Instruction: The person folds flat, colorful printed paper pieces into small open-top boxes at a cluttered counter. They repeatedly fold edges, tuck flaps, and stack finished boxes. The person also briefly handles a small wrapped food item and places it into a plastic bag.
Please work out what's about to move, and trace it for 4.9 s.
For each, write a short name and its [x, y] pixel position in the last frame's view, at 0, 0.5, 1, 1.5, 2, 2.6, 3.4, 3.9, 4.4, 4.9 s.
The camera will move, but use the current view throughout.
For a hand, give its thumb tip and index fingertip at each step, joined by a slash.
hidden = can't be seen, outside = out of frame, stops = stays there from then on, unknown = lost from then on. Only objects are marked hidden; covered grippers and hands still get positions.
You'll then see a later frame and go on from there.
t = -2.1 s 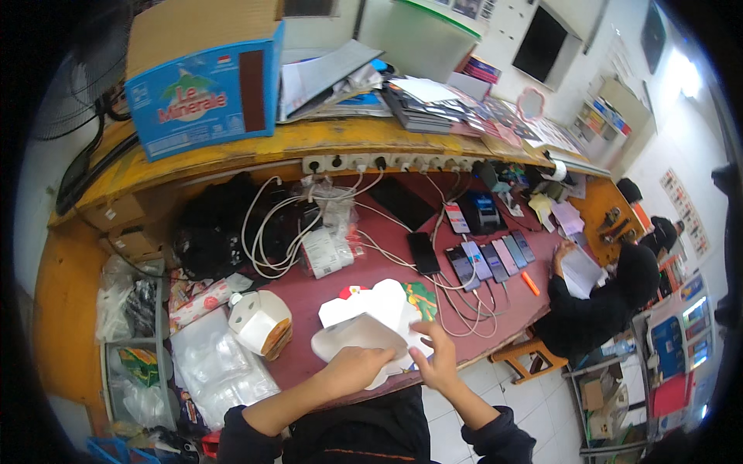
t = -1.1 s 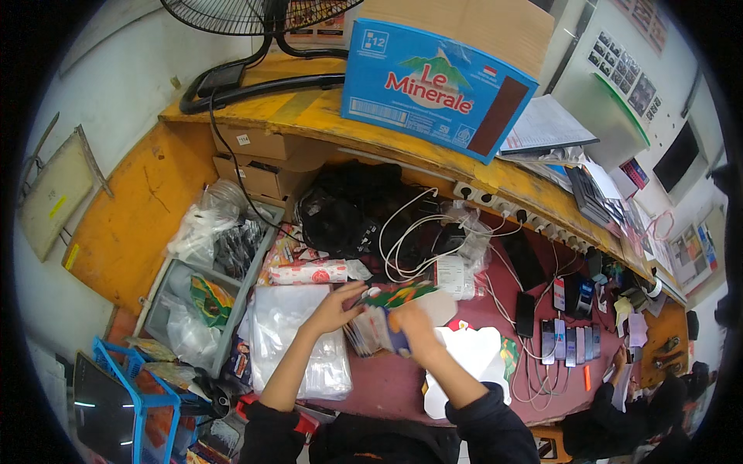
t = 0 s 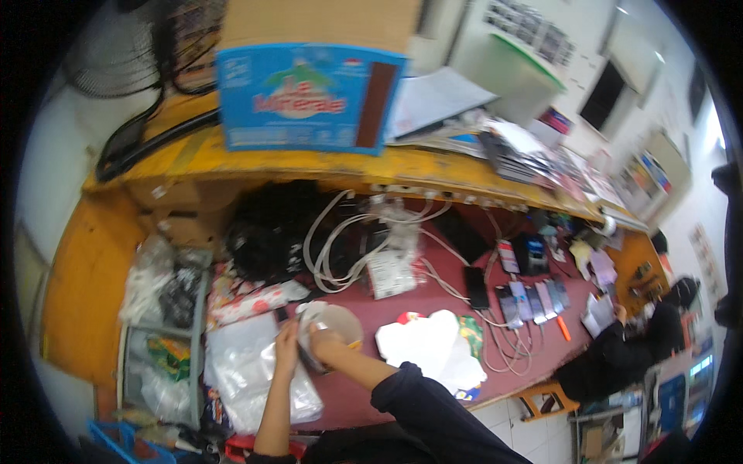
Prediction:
colorful printed paper box: [427, 348] [423, 346] [430, 355] [454, 380] [460, 351] [459, 345] [436, 394] [426, 395] [443, 377] [448, 397]
left hand: [294, 323]/[298, 320] [429, 405]/[430, 377] [426, 401]/[428, 383] [457, 361]/[459, 352] [437, 344]/[446, 343] [426, 388]/[448, 369] [414, 388]/[430, 380] [415, 390]/[432, 374] [443, 395]/[449, 373] [430, 419]/[435, 401]
right hand: [313, 352]/[315, 329] [452, 360]/[456, 345] [473, 381]/[475, 368] [457, 370]/[465, 350] [472, 384]/[477, 382] [467, 387]/[487, 351] [470, 386]/[467, 382] [456, 409]/[455, 386] [464, 400]/[462, 394] [468, 383]/[471, 361]

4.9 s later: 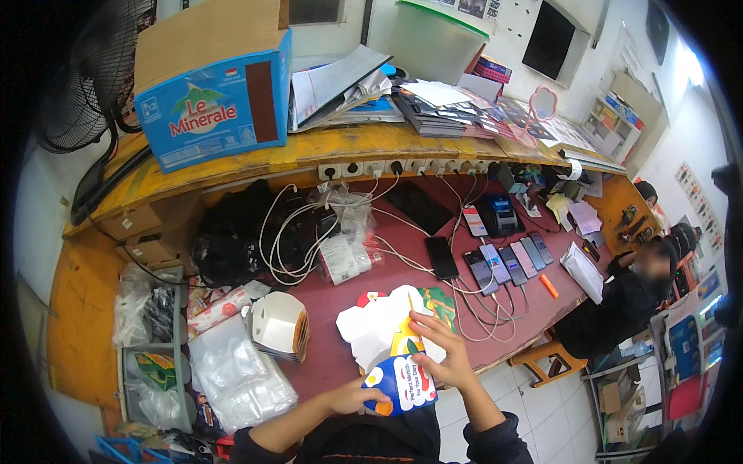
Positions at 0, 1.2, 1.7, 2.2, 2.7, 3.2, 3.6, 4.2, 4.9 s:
colorful printed paper box: [401, 374] [394, 336] [382, 342] [391, 377] [384, 391] [391, 347] [423, 286] [324, 323] [300, 322]
left hand: [387, 398]/[396, 379] [379, 349]/[388, 340] [363, 381]/[389, 355] [374, 377]/[390, 365] [369, 384]/[389, 371] [394, 386]/[409, 372] [382, 363]/[367, 325] [310, 347]/[276, 320] [264, 320]/[268, 309]
right hand: [416, 357]/[414, 332] [421, 351]/[427, 358] [399, 372]/[414, 330] [416, 361]/[410, 348] [417, 392]/[406, 381] [413, 355]/[420, 331] [437, 305]/[427, 305] [308, 334]/[288, 322] [291, 348]/[297, 346]

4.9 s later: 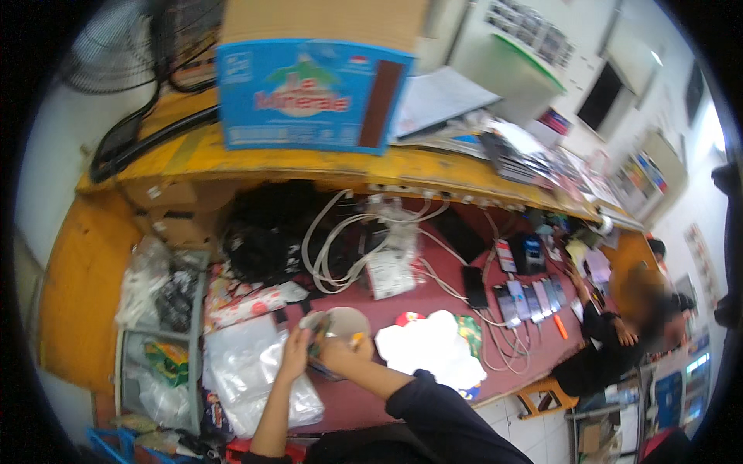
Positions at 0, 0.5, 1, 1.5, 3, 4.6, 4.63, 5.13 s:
colorful printed paper box: [339, 334] [332, 339] [368, 355] [312, 333] hidden [320, 324] stops
colorful printed paper box: [427, 348] [427, 348] [427, 348] [427, 348] [427, 348] [463, 368] [461, 376] [456, 375]
stack of nested paper boxes: [327, 360] [326, 363] [361, 384] [321, 354] hidden [324, 350] stops
left hand: [307, 329]/[311, 317] [303, 337]/[300, 341] [344, 359]/[342, 337] [286, 339]/[282, 327] [276, 324]/[259, 302] [462, 372]/[459, 370] [466, 374]/[463, 372] [442, 358]/[446, 361]
right hand: [321, 358]/[326, 355] [346, 373]/[347, 356] [351, 386]/[339, 373] [380, 301]/[370, 297] [456, 237]/[457, 240] [468, 383]/[487, 357] [461, 388]/[483, 358] [485, 397]/[487, 391]

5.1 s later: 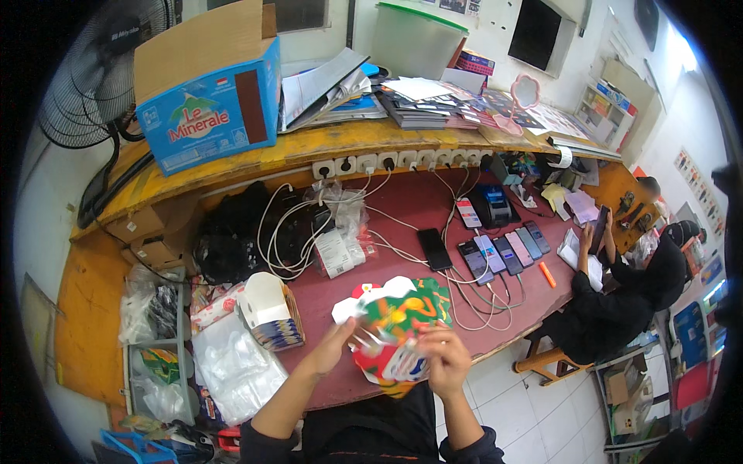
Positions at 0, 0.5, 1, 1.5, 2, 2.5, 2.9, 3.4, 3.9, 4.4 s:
colorful printed paper box: [395, 334] [396, 328] [393, 358] [384, 370] [386, 381] [389, 336] [395, 357] [388, 376] [387, 337] [382, 336]
left hand: [355, 312]/[376, 320] [375, 346]/[387, 332] [363, 381]/[388, 362] [352, 362]/[370, 355] [356, 367]/[380, 357] [391, 392]/[413, 354] [379, 388]/[391, 371] [363, 387]/[378, 377] [359, 329]/[370, 325] [353, 362]/[376, 332]
right hand: [414, 352]/[414, 346] [420, 349]/[426, 360] [395, 360]/[424, 301] [405, 354]/[402, 334] [409, 367]/[398, 360] [413, 333]/[402, 321] [397, 348]/[395, 320] [379, 356]/[378, 329] [395, 343]/[404, 345] [393, 347]/[402, 317]

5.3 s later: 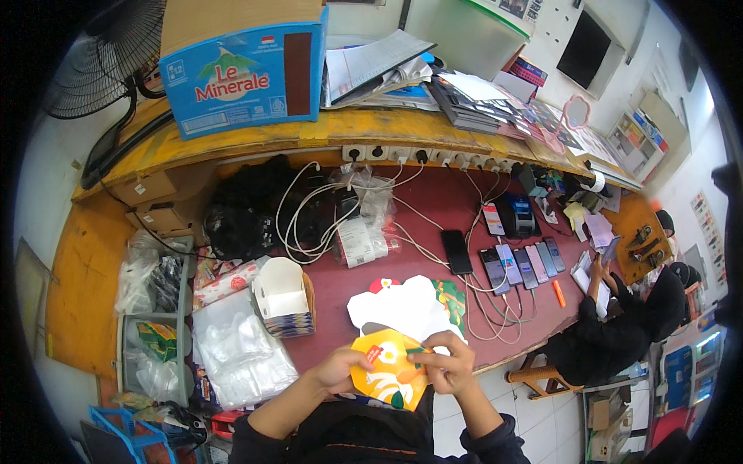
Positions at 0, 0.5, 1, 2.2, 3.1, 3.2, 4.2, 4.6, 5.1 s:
colorful printed paper box: [389, 368] [377, 320] [307, 298] [296, 290] [292, 299] stops
colorful printed paper box: [401, 309] [401, 309] [401, 309] [401, 309] [401, 309] [414, 322] [468, 359] [474, 332] [472, 324]
left hand: [370, 365]/[390, 349] [400, 356]/[413, 343] [331, 337]/[298, 304] [260, 298]/[273, 280] [409, 378]/[415, 354] [415, 375]/[414, 348] [395, 319]/[406, 317] [395, 326]/[409, 318] [393, 367]/[415, 336]
right hand: [424, 367]/[411, 355] [407, 321]/[410, 300] [342, 317]/[330, 301] [306, 315]/[303, 307] [449, 346]/[452, 335] [464, 357]/[466, 349] [443, 339]/[446, 331] [433, 343]/[442, 352] [421, 352]/[453, 317]

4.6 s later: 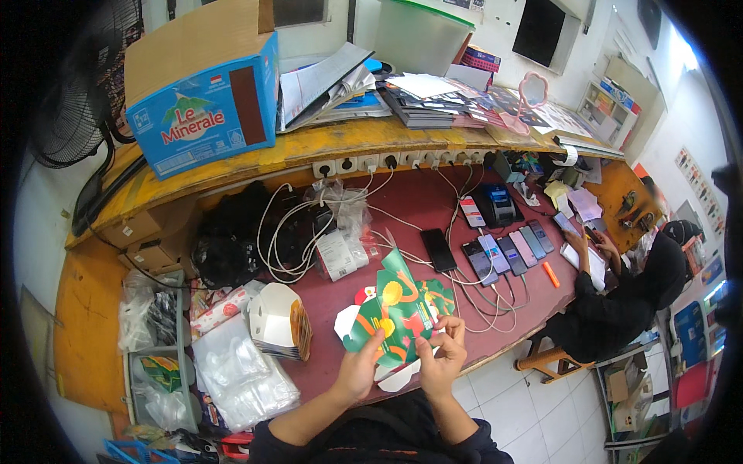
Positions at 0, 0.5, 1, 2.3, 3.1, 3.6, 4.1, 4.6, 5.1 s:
colorful printed paper box: [392, 319] [385, 308] [385, 356] [407, 357] [400, 325] [382, 335] [383, 374] [376, 368] [370, 328]
left hand: [374, 329]/[388, 320] [377, 369]/[396, 337] [372, 373]/[387, 358] [386, 388]/[398, 369] [387, 348]/[395, 338] [361, 373]/[390, 350] [365, 368]/[386, 353] [362, 362]/[383, 337] [369, 364]/[336, 312]
right hand: [412, 341]/[424, 349] [401, 351]/[428, 313] [415, 341]/[414, 322] [423, 348]/[426, 318] [430, 345]/[436, 354] [399, 365]/[413, 316] [419, 362]/[399, 361] [412, 389]/[405, 360] [406, 316]/[402, 309]

